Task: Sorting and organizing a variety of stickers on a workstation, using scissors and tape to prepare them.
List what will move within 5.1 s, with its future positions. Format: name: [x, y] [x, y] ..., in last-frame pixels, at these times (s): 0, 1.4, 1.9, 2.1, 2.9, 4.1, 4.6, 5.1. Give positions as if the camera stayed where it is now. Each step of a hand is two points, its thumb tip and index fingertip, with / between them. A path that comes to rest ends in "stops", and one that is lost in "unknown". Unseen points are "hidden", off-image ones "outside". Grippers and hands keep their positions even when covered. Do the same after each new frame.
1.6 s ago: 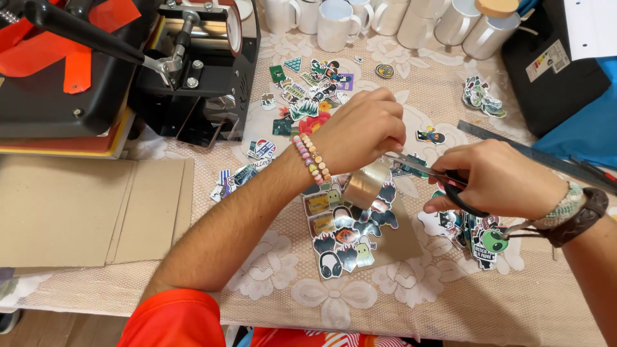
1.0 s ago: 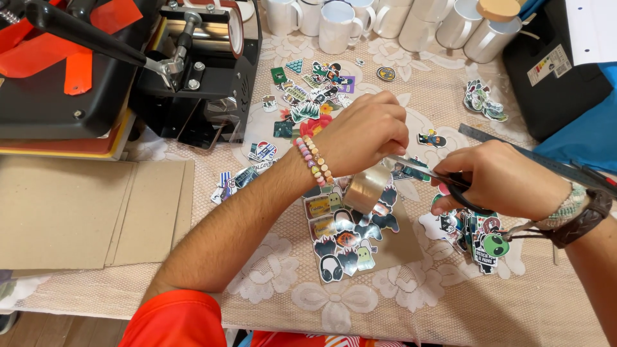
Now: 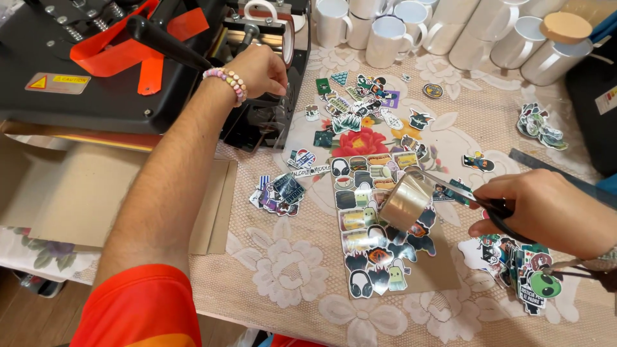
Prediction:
black-handled scissors: [474, 199] [468, 200] [473, 190] [482, 187] [479, 197] [469, 193] [488, 201] [475, 203]
left hand: [284, 94]/[281, 91] [405, 183]/[414, 150] [433, 182]/[438, 171] [436, 184]/[436, 174] [438, 177]/[434, 173] [427, 187]/[455, 144] [432, 184]/[445, 127] [429, 185]/[447, 127]
right hand: [471, 237]/[487, 212] [470, 232]/[484, 213] [491, 210]/[494, 203] [502, 185]/[515, 195] [467, 230]/[479, 207] [493, 200]/[496, 207] [489, 224]/[492, 208] [478, 226]/[482, 204]

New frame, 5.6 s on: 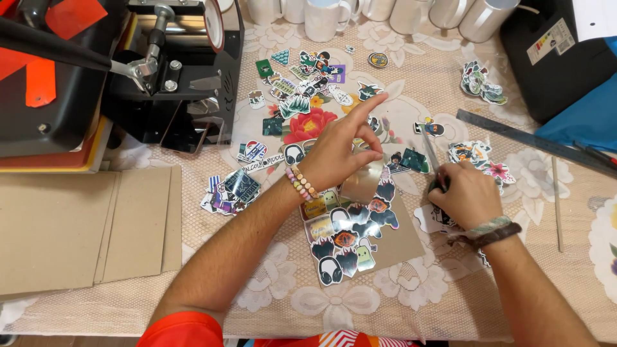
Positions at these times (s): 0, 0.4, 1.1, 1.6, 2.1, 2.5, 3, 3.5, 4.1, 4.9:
black-handled scissors: [435, 166] [439, 185] [422, 176] [423, 176] [411, 169] [449, 168] [436, 178] stops
roll of clear packing tape: [362, 180] [363, 180] [362, 184] [363, 183] [361, 186] [363, 187] [365, 188] [364, 190] [367, 187] [438, 83]
left hand: [379, 158]/[388, 94] [381, 158]/[388, 97] [379, 159]/[389, 99] [383, 156]/[387, 97] [371, 172]/[384, 97] [377, 169]/[365, 90] [374, 167]/[360, 95] [373, 169]/[358, 98] [373, 168]/[354, 101] [347, 179]/[282, 67]
right hand: [437, 192]/[440, 178] [444, 225]/[440, 189] [418, 208]/[419, 180] [421, 205]/[423, 177] [430, 173]/[430, 173] [454, 193]/[458, 166] [380, 170]/[389, 169] [383, 171]/[384, 169] [363, 196]/[365, 188] [397, 82]/[406, 66]

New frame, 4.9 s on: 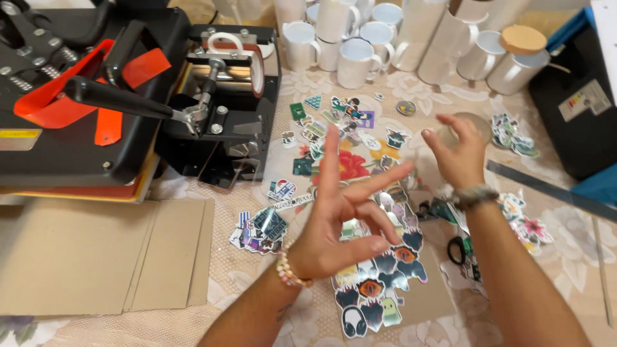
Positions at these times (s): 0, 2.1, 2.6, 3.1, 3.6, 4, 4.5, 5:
small strip of clear tape: [409, 175] [284, 110] [267, 116] stops
narrow piece of clear tape: hidden hidden [430, 300] [462, 321] [469, 330] [399, 258] [377, 271] [375, 278]
left hand: [388, 240]/[329, 131] [188, 312]/[123, 308] [412, 281]/[451, 294] [453, 326]/[481, 330] outside/[481, 341] [365, 269]/[361, 250] [359, 277]/[367, 271] [354, 278]/[362, 276]
right hand: [426, 133]/[436, 118] [290, 114]/[298, 110] [504, 277]/[521, 260] [486, 328]/[488, 334] [529, 340]/[488, 340] [423, 264]/[429, 255] [386, 271]/[391, 264] [385, 281]/[386, 276]

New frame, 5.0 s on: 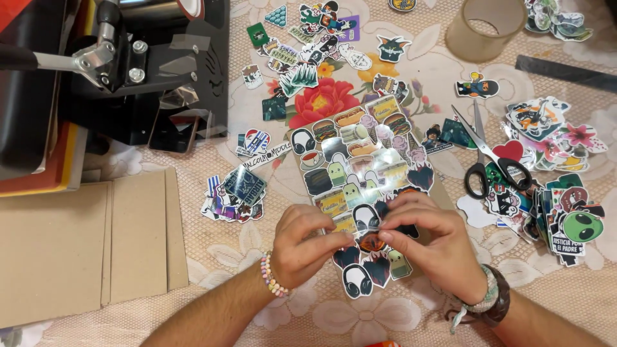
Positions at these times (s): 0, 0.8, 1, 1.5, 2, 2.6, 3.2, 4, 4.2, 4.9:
black-handled scissors: [487, 154] [487, 154] [487, 154] [487, 154] [487, 154] [487, 154] [480, 154] [489, 139] [461, 211] [442, 230]
narrow piece of clear tape: [367, 236] [363, 235] [362, 236] [370, 235] [366, 235] [354, 212] [355, 211] [349, 201] [351, 194] [407, 196]
left hand: [340, 241]/[351, 236] [351, 234]/[351, 217] [351, 235]/[355, 219] [355, 248]/[358, 207] [359, 244]/[359, 224] [339, 212]/[349, 212] [336, 213]/[344, 209] [333, 209]/[336, 200] [336, 201]/[338, 191] [393, 195]/[393, 189]
right hand: [381, 236]/[382, 231] [384, 241]/[377, 238] [379, 250]/[380, 243] [380, 242]/[385, 235] [372, 240]/[376, 233] [407, 196]/[412, 172] [502, 179]/[498, 158] [478, 166]/[483, 128] [419, 208]/[438, 179] [385, 253]/[404, 235]

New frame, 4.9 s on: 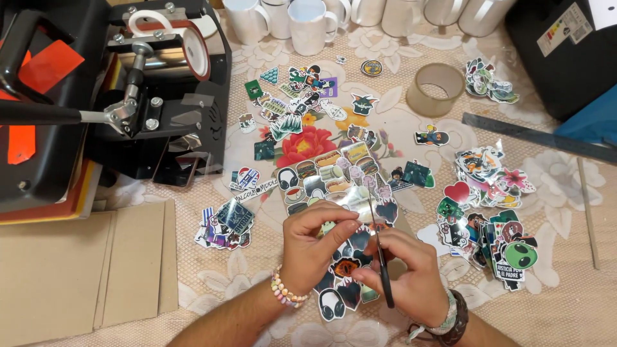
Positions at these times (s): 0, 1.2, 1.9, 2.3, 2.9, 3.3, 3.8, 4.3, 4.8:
black-handled scissors: [379, 246] [378, 223] [441, 198] [459, 167] [413, 155] stops
narrow piece of clear tape: [366, 223] [352, 201] [333, 202] [290, 213] [322, 243] [323, 243] [304, 228] stops
dark green square sticker: [416, 173] [416, 173] [416, 173] [416, 173] [418, 170] [430, 157] [404, 157] stops
green and white spiky sticker: [286, 125] [286, 125] [286, 125] [286, 125] [286, 125] [286, 125] [286, 125] [275, 147] [274, 149]
left hand: [356, 222]/[355, 217] [360, 218]/[350, 204] [324, 212]/[317, 196] [280, 220]/[272, 205] [307, 254]/[318, 247] [312, 255]/[318, 245] [299, 241]/[302, 229] stops
right hand: [351, 273]/[368, 257] [373, 234]/[376, 233] [432, 208]/[435, 184] [467, 177]/[472, 163] [419, 182]/[430, 163] [433, 161]/[443, 147] [339, 156]/[338, 143] [281, 168]/[284, 157] [297, 124]/[303, 108]

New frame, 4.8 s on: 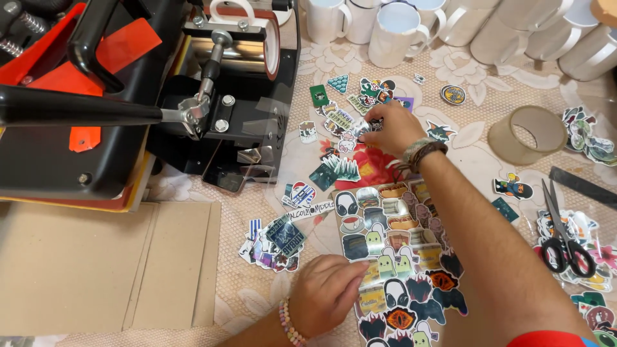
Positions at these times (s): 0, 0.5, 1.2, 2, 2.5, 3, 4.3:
green pointy-eared character sticker: [440, 131] hidden hidden hidden [435, 133] [448, 114] [438, 131]
round black and white sticker: [375, 123] [379, 116] [381, 145] [381, 145] [381, 145] [381, 145] hidden
small cartoon figure sticker: [429, 164] [429, 164] [429, 164] [429, 164] [429, 164] [429, 164] [386, 152]
right hand: [361, 139]/[369, 122] [390, 113]/[387, 106] [385, 117]/[369, 98] [411, 112]/[401, 92] [434, 136]/[448, 121] [449, 117]/[455, 104] [398, 161]/[406, 149]

